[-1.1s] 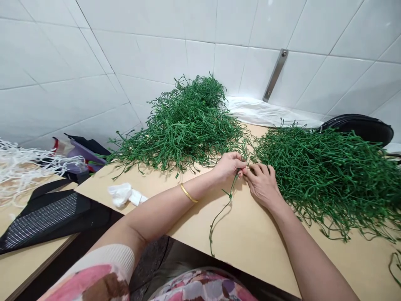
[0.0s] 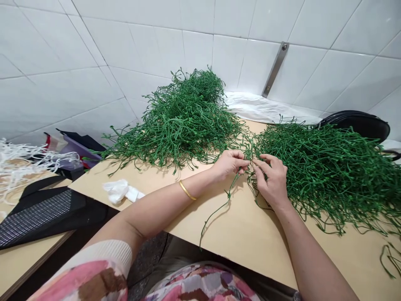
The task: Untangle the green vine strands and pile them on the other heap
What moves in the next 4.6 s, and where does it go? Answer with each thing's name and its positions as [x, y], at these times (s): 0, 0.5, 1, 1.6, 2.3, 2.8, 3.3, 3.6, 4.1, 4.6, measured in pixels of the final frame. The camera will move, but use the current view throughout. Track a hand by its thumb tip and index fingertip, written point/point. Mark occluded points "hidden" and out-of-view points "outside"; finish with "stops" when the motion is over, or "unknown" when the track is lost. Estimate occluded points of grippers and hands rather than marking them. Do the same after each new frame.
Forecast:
left hand: [252, 164]/[243, 162] [257, 171]/[255, 169] [256, 166]/[251, 166] [257, 167]/[251, 168] [252, 164]/[248, 163] [253, 166]/[251, 167] [256, 168]/[252, 169] [257, 170]/[255, 169] [261, 170]/[254, 170] [255, 166]/[251, 165]
right hand: [257, 167]/[253, 162] [260, 165]/[256, 168] [263, 165]/[265, 153] [259, 165]/[258, 164] [263, 163]/[264, 161] [257, 168]/[254, 165] [256, 167]/[255, 170] [256, 166]/[262, 178] [266, 164]/[263, 175] [266, 164]/[260, 163]

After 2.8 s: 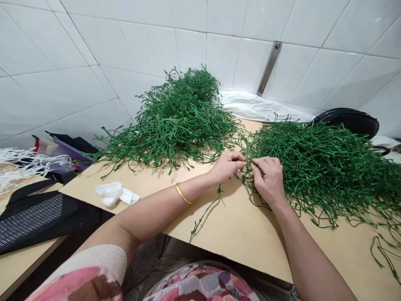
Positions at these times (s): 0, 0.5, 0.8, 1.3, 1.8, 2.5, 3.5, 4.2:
left hand: [249, 164]/[247, 165] [251, 166]/[248, 167] [252, 168]/[250, 167] [256, 168]/[250, 168] [250, 164]/[246, 163] [249, 168]/[249, 170] [251, 161]/[248, 165] [255, 170]/[251, 165]
right hand: [253, 166]/[249, 163] [252, 165]/[250, 168] [251, 164]/[257, 176] [261, 161]/[258, 172] [261, 162]/[256, 161] [252, 166]/[252, 174] [258, 164]/[255, 170] [258, 162]/[260, 168]

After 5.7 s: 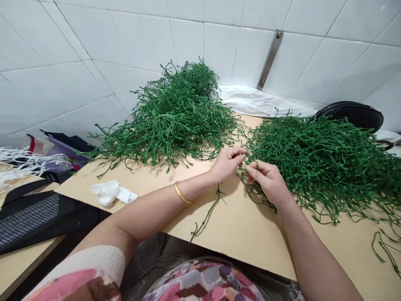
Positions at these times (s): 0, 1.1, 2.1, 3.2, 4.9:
long green vine strand: [218, 191] [214, 191] [216, 197] [216, 180] hidden
left hand: [246, 157]/[249, 157] [252, 174]/[248, 176] [250, 162]/[243, 166] [237, 140]/[238, 145] [230, 101]/[234, 97]
right hand: [247, 169]/[249, 178] [253, 170]/[252, 176] [249, 166]/[246, 168] [243, 175]/[242, 169] [225, 193]/[227, 197]

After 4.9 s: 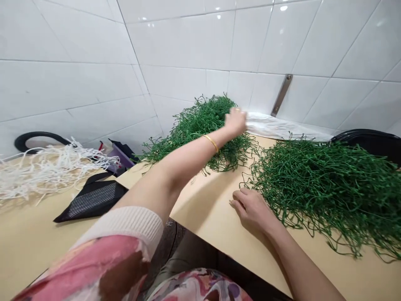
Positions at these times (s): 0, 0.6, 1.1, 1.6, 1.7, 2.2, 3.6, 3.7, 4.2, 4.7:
tangled bunch of green vine strands: hidden [223, 88] [226, 122] [229, 154] [231, 156] [231, 161] [232, 205] [233, 205] [245, 196] [248, 192]
left hand: [245, 125]/[249, 122] [214, 89]/[215, 92] unknown
right hand: [236, 201]/[238, 206] [235, 198]/[238, 203] [238, 197]/[240, 199] [237, 197]/[239, 200] [237, 197]/[239, 199] [238, 197]/[240, 199] [246, 184]/[243, 174] [246, 185]/[242, 183] [258, 177]/[256, 184] [263, 178]/[263, 174]

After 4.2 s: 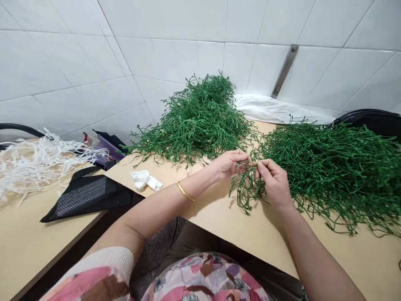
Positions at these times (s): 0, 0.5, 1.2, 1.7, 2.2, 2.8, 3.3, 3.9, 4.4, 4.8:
tangled bunch of green vine strands: [246, 184] [249, 180] [245, 179] [236, 183] [237, 186] [235, 184] [241, 180] [247, 187] [243, 186] [239, 186]
left hand: [249, 157]/[248, 159] [263, 155]/[257, 156] [254, 154]/[254, 157] [259, 168]/[254, 167] [261, 168]/[257, 170] [260, 167]/[258, 170] [249, 151]/[258, 159] [259, 156]/[259, 171] [257, 152]/[257, 169] [262, 163]/[256, 168]
right hand: [260, 164]/[257, 172] [264, 166]/[265, 160] [262, 162]/[261, 161] [263, 165]/[257, 165] [261, 167]/[256, 168] [267, 163]/[265, 171] [274, 162]/[274, 155] [262, 167]/[261, 168] [259, 169]/[256, 171] [265, 167]/[262, 170]

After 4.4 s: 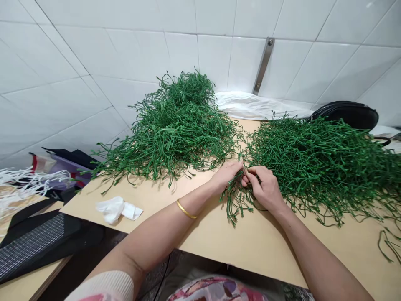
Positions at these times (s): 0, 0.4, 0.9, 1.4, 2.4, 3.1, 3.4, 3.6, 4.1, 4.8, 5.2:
tangled bunch of green vine strands: [237, 196] [232, 197] [238, 195] [237, 189] [256, 196] [249, 196] [251, 194] [247, 196] [242, 198] stops
left hand: [247, 157]/[248, 175] [253, 169]/[248, 174] [249, 168]/[245, 171] [238, 160]/[238, 162] [246, 169]/[248, 164] [246, 167]/[242, 166] [246, 173]/[245, 167] [247, 175]/[244, 169] [247, 173]/[241, 171] [248, 177]/[246, 176] [250, 175]/[247, 174]
right hand: [250, 174]/[248, 176] [257, 171]/[254, 175] [256, 170]/[254, 175] [262, 167]/[262, 173] [252, 173]/[246, 171] [243, 179]/[244, 170] [251, 173]/[247, 173] [251, 175]/[247, 176] [242, 181]/[242, 168] [252, 178]/[244, 171] [254, 171]/[249, 173]

